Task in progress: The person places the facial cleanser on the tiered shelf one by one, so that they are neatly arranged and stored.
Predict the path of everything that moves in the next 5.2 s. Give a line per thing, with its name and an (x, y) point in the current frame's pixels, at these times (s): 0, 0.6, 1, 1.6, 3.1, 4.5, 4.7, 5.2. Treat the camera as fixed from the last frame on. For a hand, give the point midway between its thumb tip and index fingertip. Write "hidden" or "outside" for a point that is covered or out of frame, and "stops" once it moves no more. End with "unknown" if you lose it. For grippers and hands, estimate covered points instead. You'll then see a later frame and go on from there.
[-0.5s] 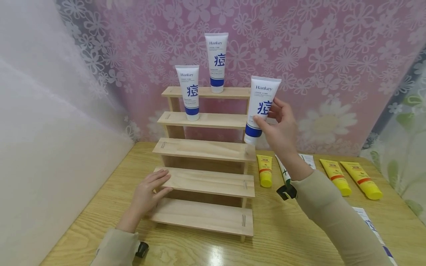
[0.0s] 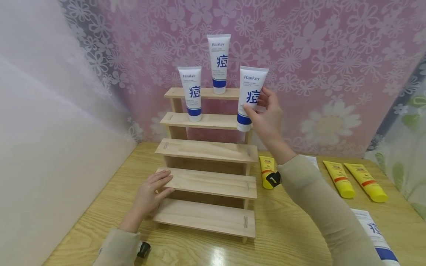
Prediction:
white and blue cleanser tube: (250, 98) (244, 95) (244, 95) (244, 94) (241, 93) stops
right hand: (256, 96) (251, 93) (251, 94) (250, 110) (255, 117) (295, 173) (302, 179) (316, 189)

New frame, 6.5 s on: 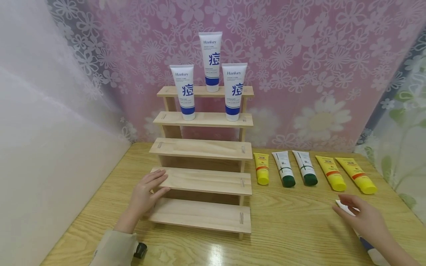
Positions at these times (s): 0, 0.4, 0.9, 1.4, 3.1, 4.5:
white and blue cleanser tube: (359, 233) (359, 233) (359, 233) (362, 230) (352, 220) (278, 161)
right hand: (337, 201) (349, 207) (362, 213) (368, 220) (357, 217) (282, 160)

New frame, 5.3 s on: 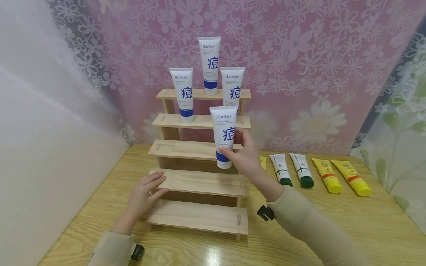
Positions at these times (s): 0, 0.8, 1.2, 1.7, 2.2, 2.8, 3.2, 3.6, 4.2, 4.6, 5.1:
white and blue cleanser tube: (224, 137) (192, 128) (185, 127) (181, 126) stops
right hand: (229, 138) (199, 129) (191, 129) (188, 127) (189, 129) (212, 143) (236, 152) (255, 156) (266, 157) (267, 162) (266, 170)

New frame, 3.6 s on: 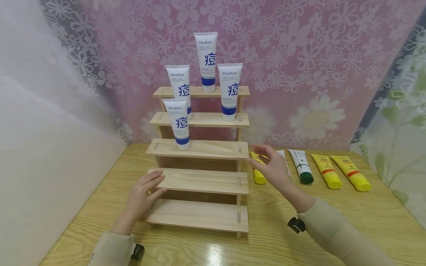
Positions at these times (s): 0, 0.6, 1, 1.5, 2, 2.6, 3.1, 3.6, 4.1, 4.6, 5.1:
yellow cleanser tube: (258, 170) (258, 170) (258, 170) (258, 170) (257, 166) (257, 166) (259, 162) (263, 151) (268, 142) (257, 135) (239, 126)
right hand: (254, 153) (265, 154) (266, 159) (266, 166) (262, 169) (262, 169) (264, 165) (270, 154) (273, 149) (261, 142) (243, 133)

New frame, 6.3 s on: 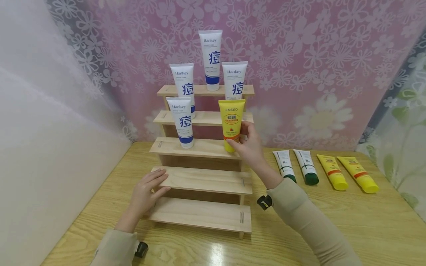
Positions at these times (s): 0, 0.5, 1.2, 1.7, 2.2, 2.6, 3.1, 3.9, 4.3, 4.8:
right hand: (237, 131) (239, 133) (262, 144) (275, 151) (284, 156) (289, 158) (292, 163) (289, 170) stops

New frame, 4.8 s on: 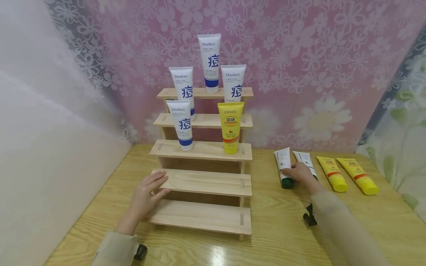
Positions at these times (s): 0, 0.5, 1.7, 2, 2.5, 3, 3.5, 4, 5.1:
white tube with green cap: (285, 167) (286, 163) (281, 164) (273, 163) (248, 164) (220, 164) (202, 165) (191, 163) (175, 161)
right hand: (289, 173) (291, 167) (284, 169) (273, 170) (250, 170) (224, 170) (207, 170) (196, 169) (182, 167)

